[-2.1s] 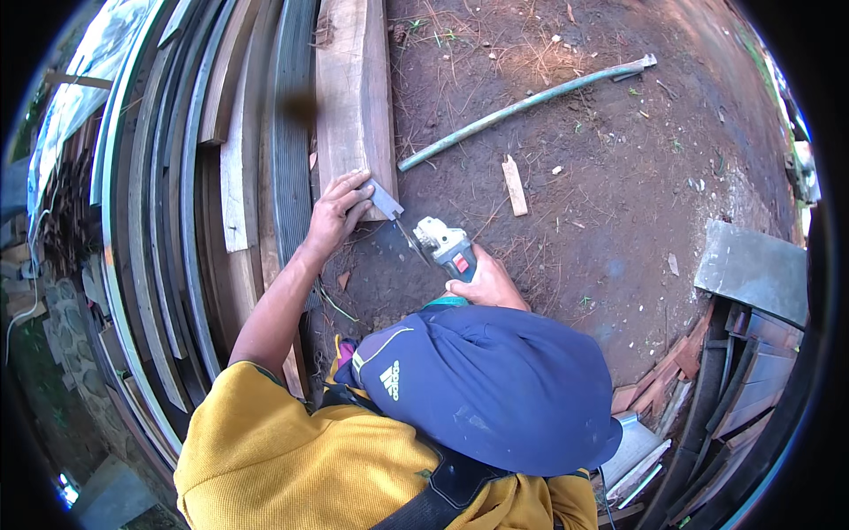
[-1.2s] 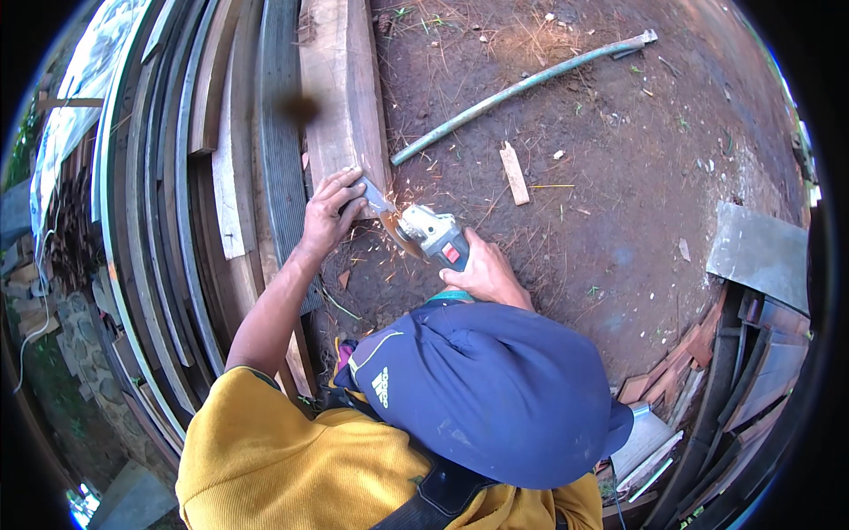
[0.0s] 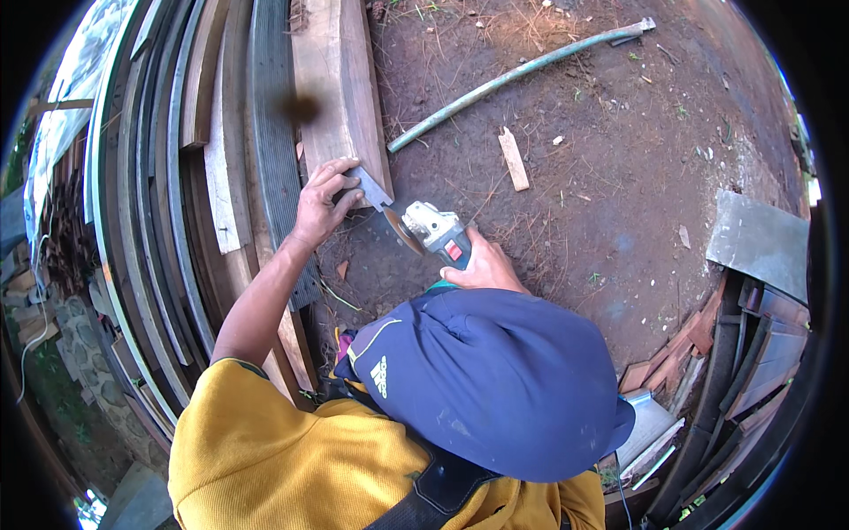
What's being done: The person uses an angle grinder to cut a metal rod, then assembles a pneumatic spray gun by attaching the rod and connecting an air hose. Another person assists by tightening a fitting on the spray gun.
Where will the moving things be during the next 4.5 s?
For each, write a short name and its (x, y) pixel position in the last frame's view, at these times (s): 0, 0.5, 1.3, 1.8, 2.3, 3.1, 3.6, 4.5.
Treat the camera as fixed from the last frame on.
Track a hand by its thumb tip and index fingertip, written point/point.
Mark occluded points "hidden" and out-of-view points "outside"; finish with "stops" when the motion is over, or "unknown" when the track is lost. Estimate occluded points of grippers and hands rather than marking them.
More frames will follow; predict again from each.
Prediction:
angle grinder: (452, 244) (448, 245) (445, 244) (444, 245) (442, 244) (442, 244) (442, 244) (481, 239)
left hand: (360, 195)/(355, 182) (360, 194)/(356, 181) (358, 194)/(351, 184) (356, 195)/(348, 184) (355, 194)/(348, 185) (356, 194)/(349, 184) (357, 195)/(348, 185) (342, 187)/(350, 161)
right hand: (449, 273)/(466, 245) (446, 272)/(464, 245) (442, 270)/(456, 245) (443, 270)/(461, 245) (442, 268)/(459, 242) (441, 269)/(458, 245) (445, 272)/(461, 241) (498, 237)/(486, 220)

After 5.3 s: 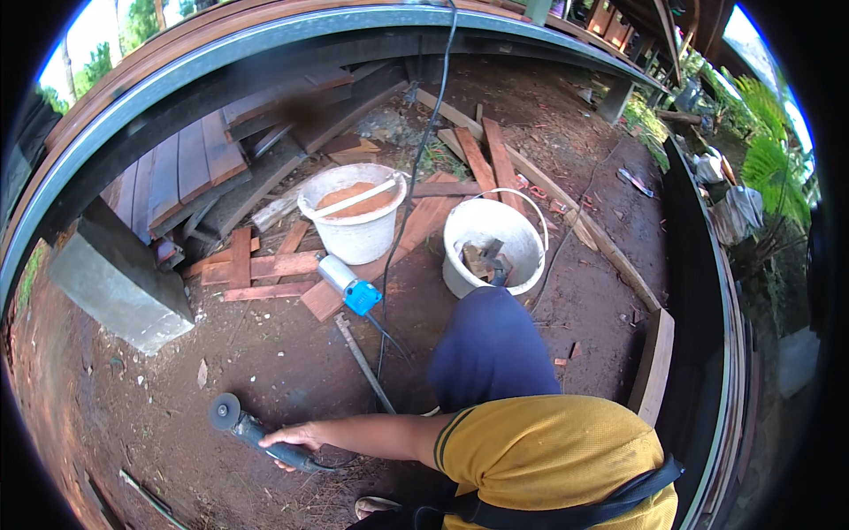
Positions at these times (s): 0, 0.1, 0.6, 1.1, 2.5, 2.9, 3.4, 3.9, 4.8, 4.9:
flat notched metal strip: hidden hidden hidden hidden (396, 227) (394, 231) (396, 253) (393, 263) (385, 273) (390, 268)
silver and blue trim router: (348, 284) (348, 284) (348, 284) (348, 284) (349, 292) (368, 310) (377, 321) stops
left hand: outside outside (178, 502)/(157, 482) outside/(213, 513) (357, 274)/(324, 266) (370, 296)/(347, 257) (370, 316)/(369, 262) (377, 322)/(372, 264) (376, 322)/(372, 267) (379, 318)/(379, 267)
right hand: (261, 447)/(273, 458) (287, 464)/(291, 448) (292, 473)/(285, 446) (290, 470)/(268, 441) (425, 225)/(416, 224) (422, 228)/(406, 224) (422, 254)/(406, 241) (421, 264)/(405, 250) (419, 273)/(400, 261) (424, 268)/(405, 258)

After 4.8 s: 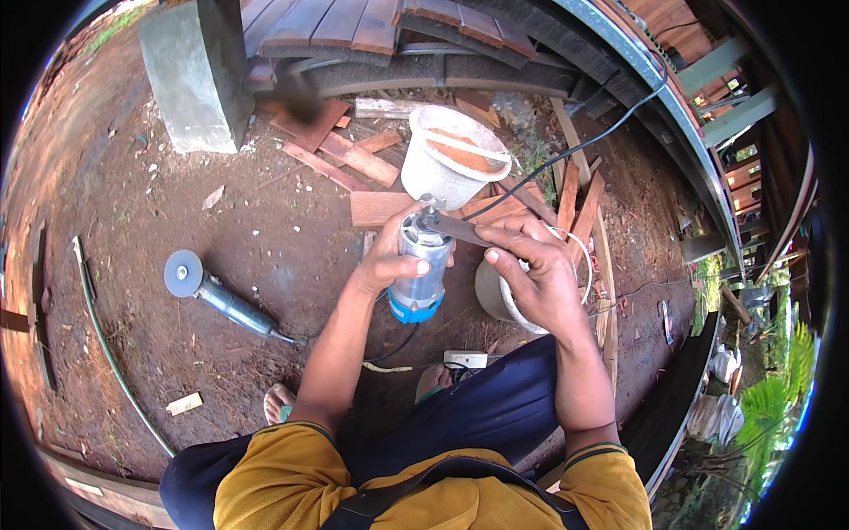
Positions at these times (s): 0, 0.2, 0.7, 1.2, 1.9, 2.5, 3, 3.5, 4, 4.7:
flat notched metal strip: (463, 231) (468, 229) (451, 247) (444, 263) (445, 265) (442, 266) (442, 264) (446, 264) (425, 290) (459, 279)
silver and blue trim router: (421, 266) (419, 270) (420, 281) (425, 284) (425, 285) (426, 283) (426, 282) (424, 282) (430, 309) (434, 301)
left hand: (425, 266)/(449, 217) (430, 264)/(453, 221) (408, 206)/(452, 242) (414, 215)/(452, 242) (409, 214)/(449, 241) (409, 214)/(449, 239) (408, 215)/(447, 237) (413, 219)/(446, 239) (444, 242)/(460, 255) (423, 226)/(460, 251)
right hand: (491, 253)/(484, 231) (496, 253)/(486, 232) (478, 278)/(468, 261) (468, 293)/(453, 269) (469, 293)/(452, 267) (468, 294)/(449, 269) (469, 293)/(450, 266) (470, 291)/(453, 264) (448, 304)/(430, 280) (479, 296)/(459, 274)

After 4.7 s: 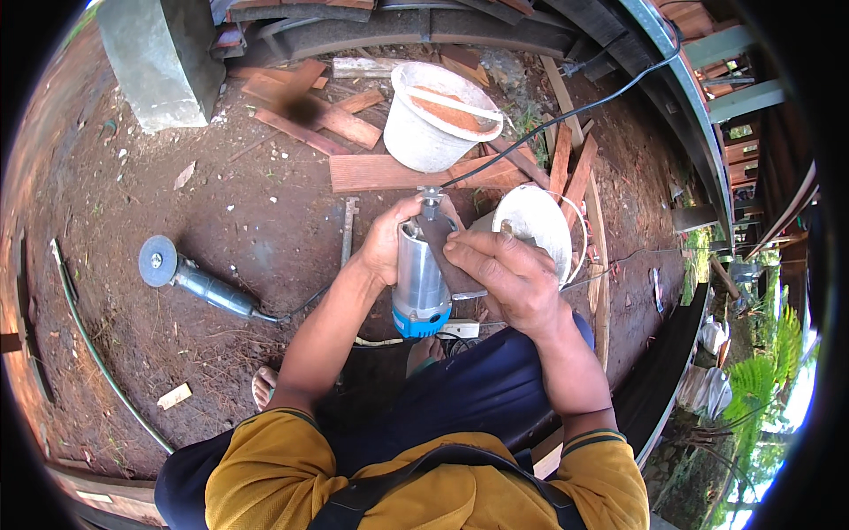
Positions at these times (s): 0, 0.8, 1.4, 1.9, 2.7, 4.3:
flat notched metal strip: (451, 253) (471, 226) (432, 229) (414, 246) (424, 253) (427, 175)
silver and blue trim router: (423, 277) (425, 262) (413, 257) (409, 266) (410, 276) (378, 206)
left hand: (409, 192)/(450, 218) (418, 181)/(444, 194) (397, 190)/(436, 213) (390, 187)/(434, 218) (397, 200)/(440, 224) (385, 152)/(354, 149)
right hand: (473, 272)/(452, 248) (506, 242)/(482, 222) (441, 277)/(441, 232) (418, 290)/(417, 241) (433, 286)/(430, 249) (433, 217)/(438, 164)

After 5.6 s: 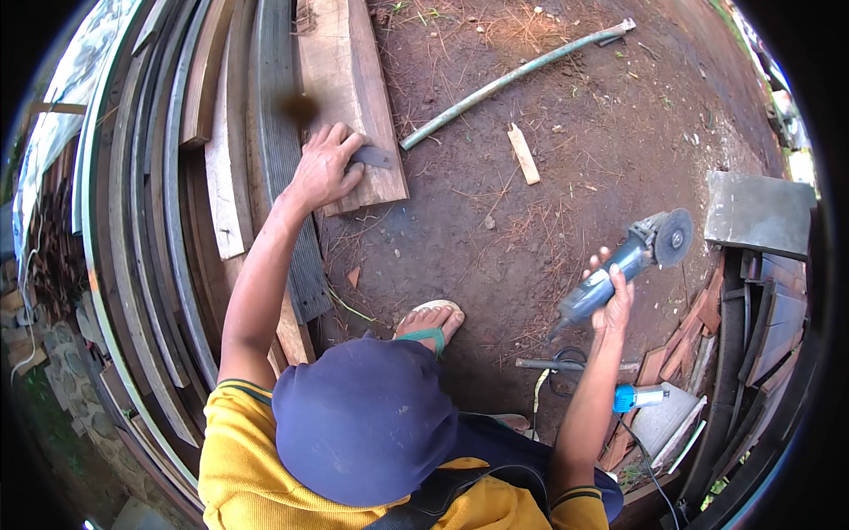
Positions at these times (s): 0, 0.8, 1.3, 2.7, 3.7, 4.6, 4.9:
angle grinder: (614, 272) (549, 252) (542, 250) (485, 293) (445, 293) (434, 288) (433, 286)
flat notched metal strip: (363, 155) (363, 154) (363, 154) (364, 187) stops
left hand: (354, 171)/(360, 140) (531, 320)/(530, 296) (528, 322)/(518, 316) (358, 189)/(347, 163) (365, 200)/(370, 171) stops
right hand: (618, 263)/(613, 253) (596, 244)/(552, 222) (588, 239)/(539, 224) (471, 297)/(473, 272) (430, 306)/(449, 277) (421, 302)/(439, 270) (420, 300)/(439, 269)

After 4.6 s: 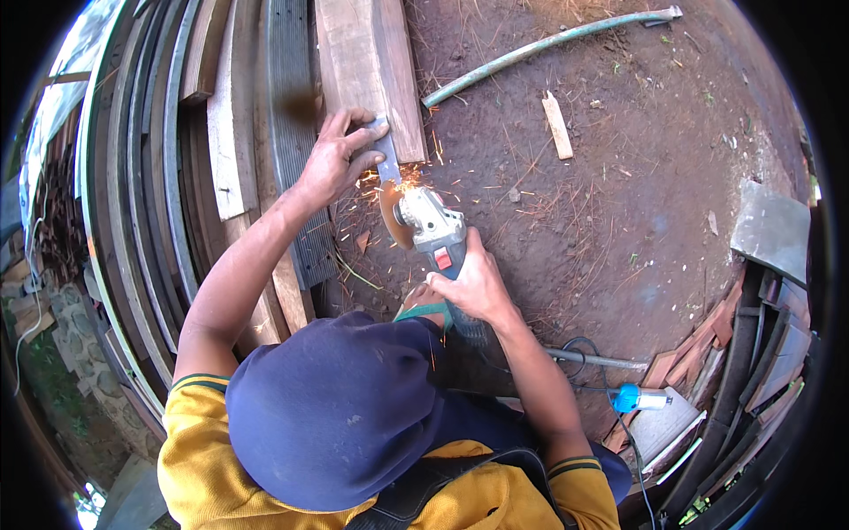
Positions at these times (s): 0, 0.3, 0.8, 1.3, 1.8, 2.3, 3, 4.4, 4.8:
angle grinder: (448, 262) (446, 260) (447, 258) (447, 269) (444, 266) (443, 265) (441, 262) (443, 264) (462, 278)
left hand: (376, 160)/(386, 128) (376, 160)/(386, 128) (377, 156)/(386, 128) (377, 160)/(385, 128) (379, 159)/(386, 128) (377, 154)/(385, 128) (375, 158)/(385, 126) (376, 159)/(383, 125) (353, 146)/(374, 115)
right hand: (433, 275)/(455, 241) (432, 273)/(455, 240) (432, 271)/(455, 244) (431, 280)/(456, 253) (426, 276)/(452, 249) (427, 277)/(449, 246) (426, 273)/(449, 244) (426, 274)/(449, 245) (463, 255)/(443, 234)

